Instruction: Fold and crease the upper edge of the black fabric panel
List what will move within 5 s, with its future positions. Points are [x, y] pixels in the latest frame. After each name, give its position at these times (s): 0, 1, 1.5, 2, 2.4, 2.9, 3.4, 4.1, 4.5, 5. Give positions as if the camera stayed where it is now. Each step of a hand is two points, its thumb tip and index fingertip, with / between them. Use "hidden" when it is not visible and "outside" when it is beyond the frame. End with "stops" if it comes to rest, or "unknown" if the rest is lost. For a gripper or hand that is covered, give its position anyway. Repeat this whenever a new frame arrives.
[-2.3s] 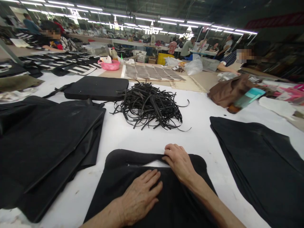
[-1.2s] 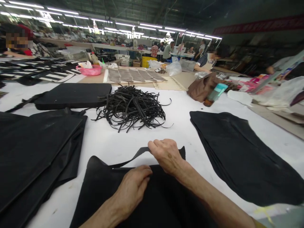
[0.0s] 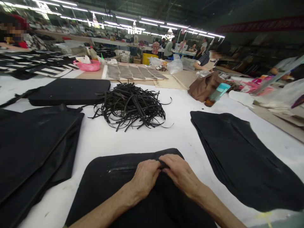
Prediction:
black fabric panel with slit: [138, 195] [142, 200] [142, 201] [143, 199] [143, 199] [142, 197] [142, 201] [143, 198] [141, 196] [142, 203]
left hand: [158, 170]/[161, 171] [116, 175]/[122, 175] [115, 170]/[118, 167] [124, 169]/[132, 169] [130, 170]/[134, 174] [130, 175]/[132, 176] [128, 182]/[136, 175] [120, 181]/[132, 176] [117, 181]/[131, 176] [117, 183]/[126, 178]
right hand: [169, 164]/[161, 158] [144, 173]/[139, 174] [141, 176]/[138, 178] [142, 173]/[137, 174] [141, 172]/[138, 172] [143, 174]/[139, 173] [146, 179]/[142, 175] [175, 177]/[168, 172] [184, 177]/[175, 170] [184, 178]/[175, 172]

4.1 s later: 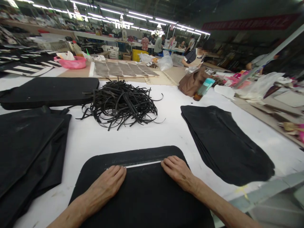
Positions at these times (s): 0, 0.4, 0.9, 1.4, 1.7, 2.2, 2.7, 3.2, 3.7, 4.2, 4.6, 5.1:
black fabric panel with slit: [139, 191] [136, 189] [138, 196] [135, 189] [137, 194] [134, 193] [136, 193] [135, 195] [136, 190] [138, 187] [137, 195] [134, 198]
left hand: [114, 179]/[127, 172] [112, 179]/[126, 172] [111, 181]/[120, 175] [109, 180]/[121, 174] [108, 182]/[118, 176] [95, 184]/[103, 181] [91, 183]/[105, 174] [88, 182]/[101, 175] [147, 181]/[153, 181] [154, 172]/[162, 163] [154, 186]/[163, 164] [107, 171]/[116, 170]
right hand: [167, 168]/[161, 164] [176, 167]/[167, 162] [176, 167]/[168, 164] [172, 164]/[165, 162] [170, 168]/[162, 163] [171, 165]/[162, 160] [166, 168]/[158, 162] [163, 169]/[155, 165] [175, 163]/[170, 162] [172, 165]/[167, 162] [174, 165]/[166, 163] [154, 164]/[153, 169]

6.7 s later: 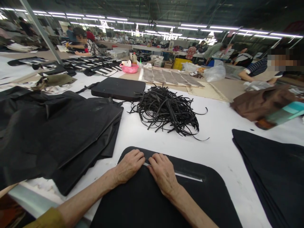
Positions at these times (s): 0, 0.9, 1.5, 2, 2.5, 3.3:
black fabric panel with slit: [164, 193] [166, 196] stops
left hand: [142, 162]/[143, 164] [143, 159]/[144, 163] [144, 158]/[144, 162] [143, 157]/[143, 162] [141, 158]/[142, 162] [146, 169]/[150, 167]
right hand: [150, 165]/[150, 164] [164, 166]/[164, 167] [176, 167]/[176, 172] [177, 167]/[177, 171] [179, 167]/[178, 171] [179, 167]/[177, 171]

